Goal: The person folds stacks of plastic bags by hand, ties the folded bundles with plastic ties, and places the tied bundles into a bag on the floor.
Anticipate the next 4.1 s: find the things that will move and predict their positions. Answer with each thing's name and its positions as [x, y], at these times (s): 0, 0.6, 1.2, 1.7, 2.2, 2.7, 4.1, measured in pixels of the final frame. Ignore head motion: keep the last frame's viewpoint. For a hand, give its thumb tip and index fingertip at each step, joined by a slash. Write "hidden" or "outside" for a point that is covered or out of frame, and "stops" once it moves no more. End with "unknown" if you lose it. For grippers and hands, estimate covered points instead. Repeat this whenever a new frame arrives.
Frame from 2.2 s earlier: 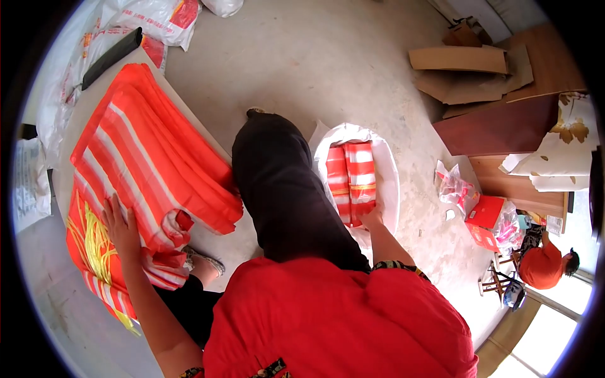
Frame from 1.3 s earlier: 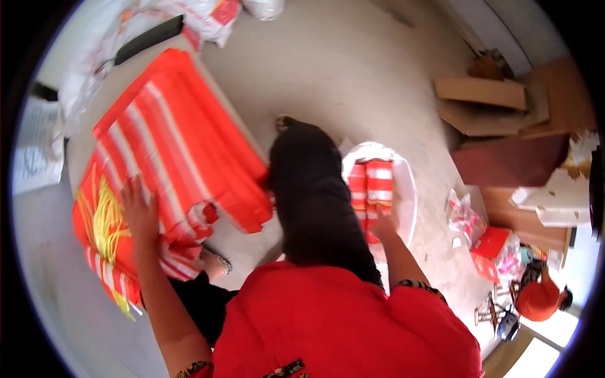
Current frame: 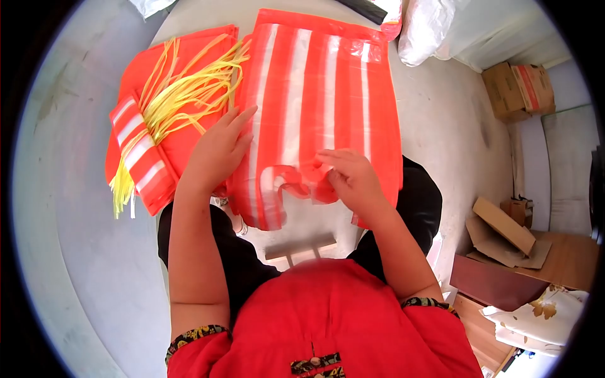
red and white striped plastic bag stack: [310, 109] [310, 92] [309, 104] [307, 117] [308, 115] [310, 97] [312, 97]
left hand: [247, 137]/[252, 110] [245, 112]/[235, 98] [250, 158]/[258, 126] [236, 183]/[249, 163] [241, 176]/[256, 171] [254, 141]/[243, 137] [291, 171]/[314, 159]
right hand: [328, 168]/[318, 155] [349, 142]/[338, 150] [345, 155]/[332, 152] [268, 198]/[253, 185] [250, 209]/[238, 202] [327, 151]/[328, 131] [329, 175]/[320, 168]

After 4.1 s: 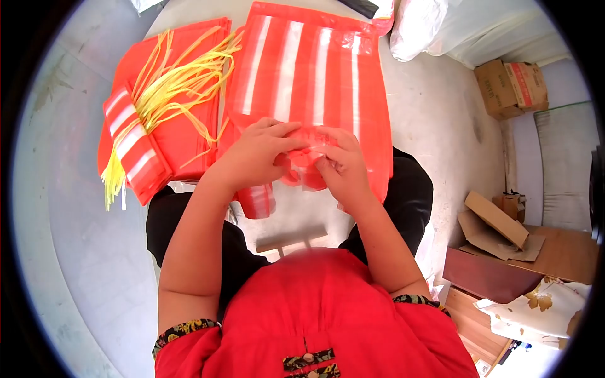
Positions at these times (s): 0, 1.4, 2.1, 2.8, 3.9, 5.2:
red and white striped plastic bag stack: [302, 87] [304, 84] [304, 81] [305, 80] [305, 78] [307, 106]
left hand: [281, 156]/[303, 144] [282, 162]/[305, 154] [286, 160]/[311, 150] [297, 142]/[294, 138] [283, 147]/[297, 127] [255, 136]/[246, 139]
right hand: [319, 160]/[310, 153] [347, 153]/[335, 131] [319, 137]/[320, 111] [332, 142]/[331, 129] [324, 146]/[313, 129] [368, 135]/[367, 118]

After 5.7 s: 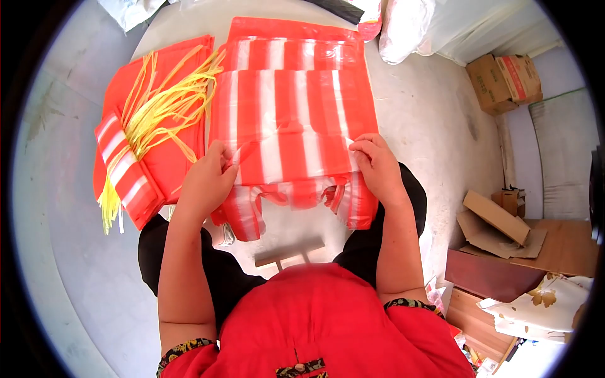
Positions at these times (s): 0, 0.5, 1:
right hand: [359, 152]/[355, 148] [317, 150]/[313, 131] [291, 133]/[292, 128]

